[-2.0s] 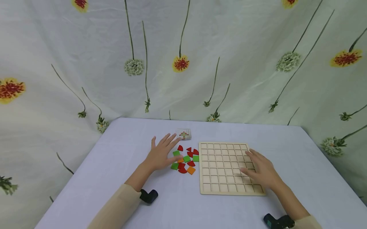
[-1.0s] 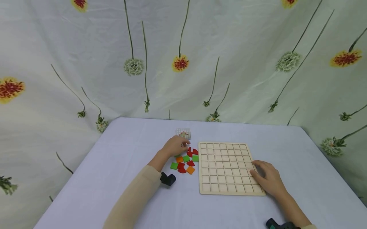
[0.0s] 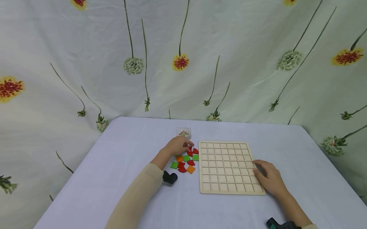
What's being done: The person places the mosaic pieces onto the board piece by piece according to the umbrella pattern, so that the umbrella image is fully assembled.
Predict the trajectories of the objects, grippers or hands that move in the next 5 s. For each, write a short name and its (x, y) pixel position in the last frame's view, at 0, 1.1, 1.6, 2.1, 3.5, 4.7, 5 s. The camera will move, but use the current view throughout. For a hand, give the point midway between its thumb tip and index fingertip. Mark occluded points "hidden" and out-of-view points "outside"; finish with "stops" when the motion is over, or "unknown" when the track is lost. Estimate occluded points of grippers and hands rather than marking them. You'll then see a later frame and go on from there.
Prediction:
red triangle tile: (190, 149) (190, 148) (196, 144) (204, 145) (223, 144) stops
left hand: (184, 147) (184, 146) (190, 142) (197, 143) (216, 142) stops

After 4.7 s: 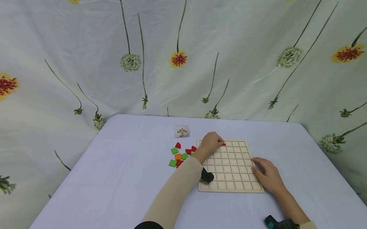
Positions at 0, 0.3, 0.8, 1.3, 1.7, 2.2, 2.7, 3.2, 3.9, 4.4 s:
red quarter-circle tile: (178, 146) (178, 146) (178, 146) (178, 146) (178, 146) (178, 146) (178, 144) (178, 142) (192, 143) (200, 145)
left hand: (216, 142) (216, 142) (208, 143) (196, 143) (185, 143) (174, 144) (174, 145) (172, 143) (185, 143) (193, 145)

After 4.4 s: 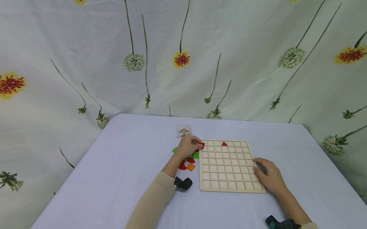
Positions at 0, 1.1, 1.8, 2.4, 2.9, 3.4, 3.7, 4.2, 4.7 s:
red quarter-circle tile: (202, 145) (218, 146) (220, 149) stops
left hand: (195, 144) (211, 145) (211, 147) (212, 147) (204, 145) (192, 143) (181, 143) (170, 146) (169, 151)

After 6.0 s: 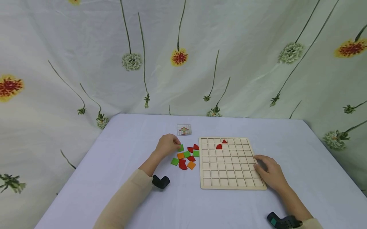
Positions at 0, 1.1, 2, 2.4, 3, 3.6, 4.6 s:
green square tile: (181, 148) (205, 148) (218, 146) (224, 146) stops
left hand: (174, 146) (198, 145) (210, 144) (216, 142) (219, 143) (218, 144) (200, 148)

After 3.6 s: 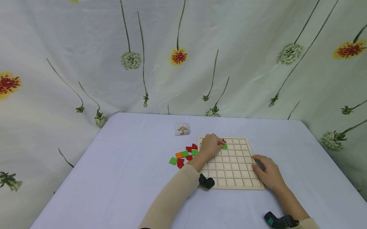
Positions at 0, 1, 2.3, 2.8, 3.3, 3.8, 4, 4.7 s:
red quarter-circle tile: (189, 149) hidden (188, 148) (188, 147) (193, 144) (200, 142) (203, 142) (214, 141)
left hand: (216, 144) (198, 147) (183, 149) (183, 148) (188, 144) (196, 143) (198, 143) (209, 141)

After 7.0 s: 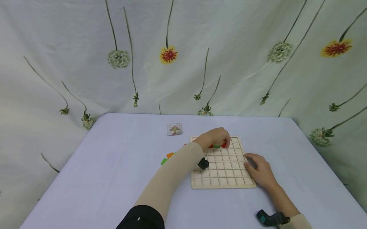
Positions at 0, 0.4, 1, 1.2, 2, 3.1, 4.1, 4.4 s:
left hand: (218, 144) (218, 145) (217, 144) (217, 144) (200, 144) (178, 150) (165, 157) (166, 161)

